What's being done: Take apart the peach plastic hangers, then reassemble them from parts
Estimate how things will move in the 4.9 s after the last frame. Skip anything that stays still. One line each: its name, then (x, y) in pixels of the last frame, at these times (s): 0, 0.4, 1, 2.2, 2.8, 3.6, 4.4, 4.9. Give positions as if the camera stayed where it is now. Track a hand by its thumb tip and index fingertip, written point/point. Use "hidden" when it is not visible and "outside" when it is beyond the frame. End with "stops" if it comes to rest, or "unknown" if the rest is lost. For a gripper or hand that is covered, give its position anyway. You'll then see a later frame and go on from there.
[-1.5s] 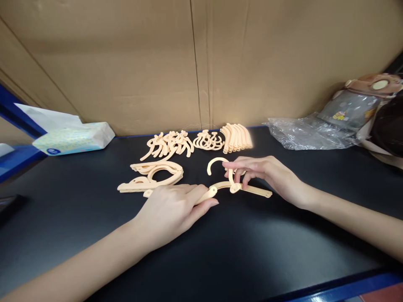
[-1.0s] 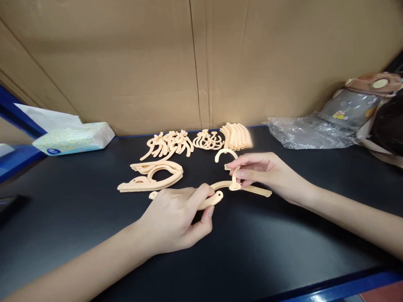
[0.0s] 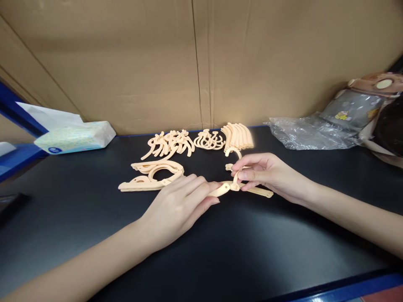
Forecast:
peach plastic hanger hook: (238, 163) (238, 162) (236, 165) (239, 162) (240, 165) (218, 168) (208, 164) (207, 168)
peach curved hanger arm: (196, 198) (197, 198) (199, 203) (201, 203) (199, 202) (188, 221) (181, 217) (181, 217)
peach curved hanger arm: (244, 187) (244, 187) (244, 187) (244, 187) (244, 187) (245, 188) (242, 188) (239, 194)
left hand: (214, 198)/(219, 189) (215, 198)/(220, 190) (216, 200)/(219, 197) (217, 201)/(218, 192) (215, 200)/(220, 190) (218, 191)/(213, 200) (210, 178)/(216, 182) (210, 178)/(215, 187)
right hand: (237, 176)/(231, 172) (237, 176)/(230, 169) (236, 181)/(228, 178) (234, 178)/(233, 183) (232, 182)/(231, 187) (236, 188)/(232, 178) (235, 187)/(235, 192) (232, 198)/(237, 198)

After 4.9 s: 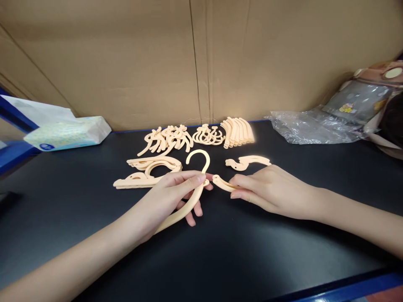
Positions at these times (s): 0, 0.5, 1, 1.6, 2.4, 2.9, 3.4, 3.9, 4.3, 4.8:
peach plastic hanger hook: (207, 163) (209, 164) (215, 170) (219, 175) (221, 177) (223, 174) (226, 174) (227, 177) stops
peach curved hanger arm: (178, 216) (179, 217) (178, 219) (177, 226) (183, 227) (185, 224) (188, 223) (186, 224) (182, 221) (179, 219)
peach curved hanger arm: (241, 190) (242, 193) (240, 198) (240, 198) (242, 203) (243, 205) (245, 206) (245, 205) (245, 203) (241, 194)
left hand: (209, 173)/(215, 183) (211, 178)/(220, 182) (213, 182)/(222, 186) (217, 194)/(220, 210) (222, 202)/(222, 208) (221, 198)/(227, 201) (225, 195)/(224, 214) (221, 195)/(212, 226) (223, 200)/(210, 225) (220, 200)/(204, 225)
right hand: (233, 194)/(238, 195) (233, 197)/(240, 197) (232, 202)/(239, 199) (230, 204)/(242, 202) (229, 210)/(245, 206) (229, 212)/(247, 207) (227, 211)/(250, 207) (226, 210)/(249, 206) (227, 212)/(247, 205) (229, 214)/(236, 192)

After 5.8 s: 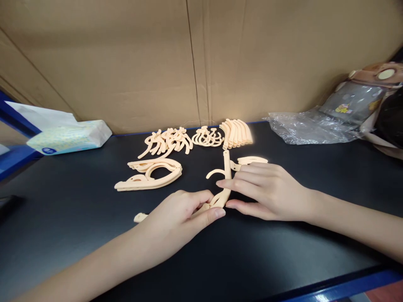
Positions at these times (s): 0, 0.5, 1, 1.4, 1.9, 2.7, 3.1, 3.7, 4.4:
peach plastic hanger hook: (222, 174) (224, 174) (231, 180) (234, 183) (244, 184) stops
peach curved hanger arm: (179, 218) (221, 221) (231, 205) (235, 201) (252, 204) stops
peach curved hanger arm: (227, 178) (229, 170) (231, 177) (235, 179) (248, 178) stops
left hand: (225, 209)/(202, 222) (218, 227)/(218, 220) (211, 208)/(212, 209) (211, 207)/(222, 200) (213, 212)/(223, 203) (219, 223)/(230, 203) stops
right hand: (230, 203)/(223, 186) (233, 193)/(236, 187) (241, 179)/(233, 178) (245, 180)/(239, 183) (249, 162)/(246, 165) (261, 159)/(260, 164) (262, 161)/(262, 169) (255, 160)/(261, 166) (251, 160)/(256, 163)

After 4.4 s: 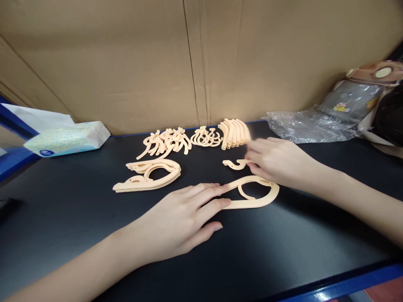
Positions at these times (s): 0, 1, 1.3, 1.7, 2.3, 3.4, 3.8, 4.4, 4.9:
peach plastic hanger hook: (242, 185) (242, 185) (242, 185) (242, 188) (242, 191) (236, 166) stops
peach curved hanger arm: (251, 204) (251, 204) (251, 204) (251, 205) (247, 205) (246, 193) stops
peach curved hanger arm: (247, 179) (247, 179) (247, 179) (243, 181) (237, 184) (239, 160) (239, 157) stops
peach notched hanger extension: (246, 161) (232, 173) (234, 184) (233, 206) (205, 203) (198, 195) (195, 192) (195, 197) (193, 204)
left hand: (219, 224)/(230, 204) (219, 216)/(235, 177) (219, 219)/(240, 188) (216, 223)/(245, 215) (207, 208)/(213, 215) (203, 199)/(210, 194) (205, 192)/(209, 192) (205, 193)/(203, 205) (205, 199)/(199, 214)
right hand: (249, 160)/(255, 163) (242, 173)/(241, 175) (241, 174)/(243, 177) (233, 193)/(222, 200) (236, 199)/(239, 198) (236, 201)/(232, 200) (233, 200)/(226, 195) (231, 200)/(225, 190) (231, 201)/(227, 194)

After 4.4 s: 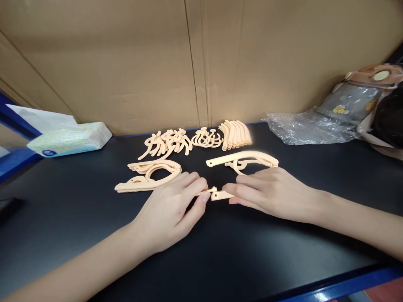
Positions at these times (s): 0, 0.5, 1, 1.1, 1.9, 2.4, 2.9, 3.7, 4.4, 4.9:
peach plastic hanger hook: (239, 163) (237, 164) (236, 165) (236, 165) (235, 169) stops
peach curved hanger arm: (247, 190) (247, 192) (245, 195) (245, 195) (243, 198) (244, 200) stops
peach curved hanger arm: (242, 155) (241, 155) (239, 157) (239, 157) (238, 162) stops
peach notched hanger extension: (196, 196) (195, 203) (196, 210) (196, 210) (196, 212) (198, 214) (197, 216) (194, 211) (194, 213) (195, 216)
left hand: (206, 192)/(204, 204) (206, 199)/(201, 213) (217, 217)/(198, 215) (218, 217)/(198, 215) (217, 212)/(199, 215) (218, 212)/(199, 215) (218, 215)/(199, 218) (214, 207)/(194, 219) (219, 215)/(199, 216) (216, 210)/(200, 217)
right hand: (232, 199)/(226, 190) (231, 201)/(228, 194) (229, 204)/(227, 196) (229, 204)/(227, 197) (231, 205)/(232, 203) (232, 208)/(229, 205) (232, 211)/(227, 204) (231, 212)/(223, 202) (230, 209)/(224, 199) (229, 213)/(225, 202)

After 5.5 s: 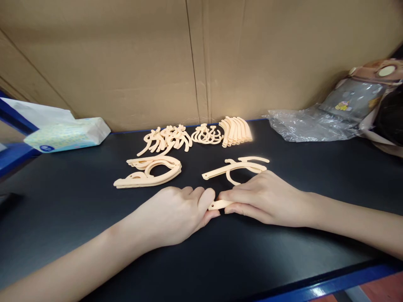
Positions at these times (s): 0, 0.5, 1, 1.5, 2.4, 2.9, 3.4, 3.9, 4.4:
peach plastic hanger hook: (231, 171) (231, 171) (231, 171) (232, 169) (230, 165) (229, 172) (228, 156) (231, 153) (232, 153)
peach curved hanger arm: (241, 199) (241, 199) (242, 198) (242, 198) (238, 196) (238, 195) (236, 203) (234, 196) (230, 199)
peach curved hanger arm: (235, 166) (234, 166) (235, 166) (236, 164) (233, 159) (230, 165) (232, 153) (237, 149) (240, 150)
peach notched hanger extension: (196, 213) (196, 214) (197, 214) (197, 213) (195, 211) (193, 210) (205, 194) (215, 181) (215, 185)
left hand: (214, 209)/(198, 211) (214, 211)/(215, 199) (215, 210)/(226, 182) (217, 216)/(229, 188) (212, 207)/(198, 214) (212, 205)/(195, 210) (200, 214)/(202, 218) (198, 190)/(211, 191) (209, 205)/(211, 198)
right hand: (228, 207)/(223, 205) (229, 206)/(226, 205) (229, 205)/(228, 206) (230, 205)/(233, 207) (229, 206)/(226, 194) (239, 173)/(237, 174) (238, 166)/(230, 164) (242, 160)/(235, 160) (240, 163)/(236, 161)

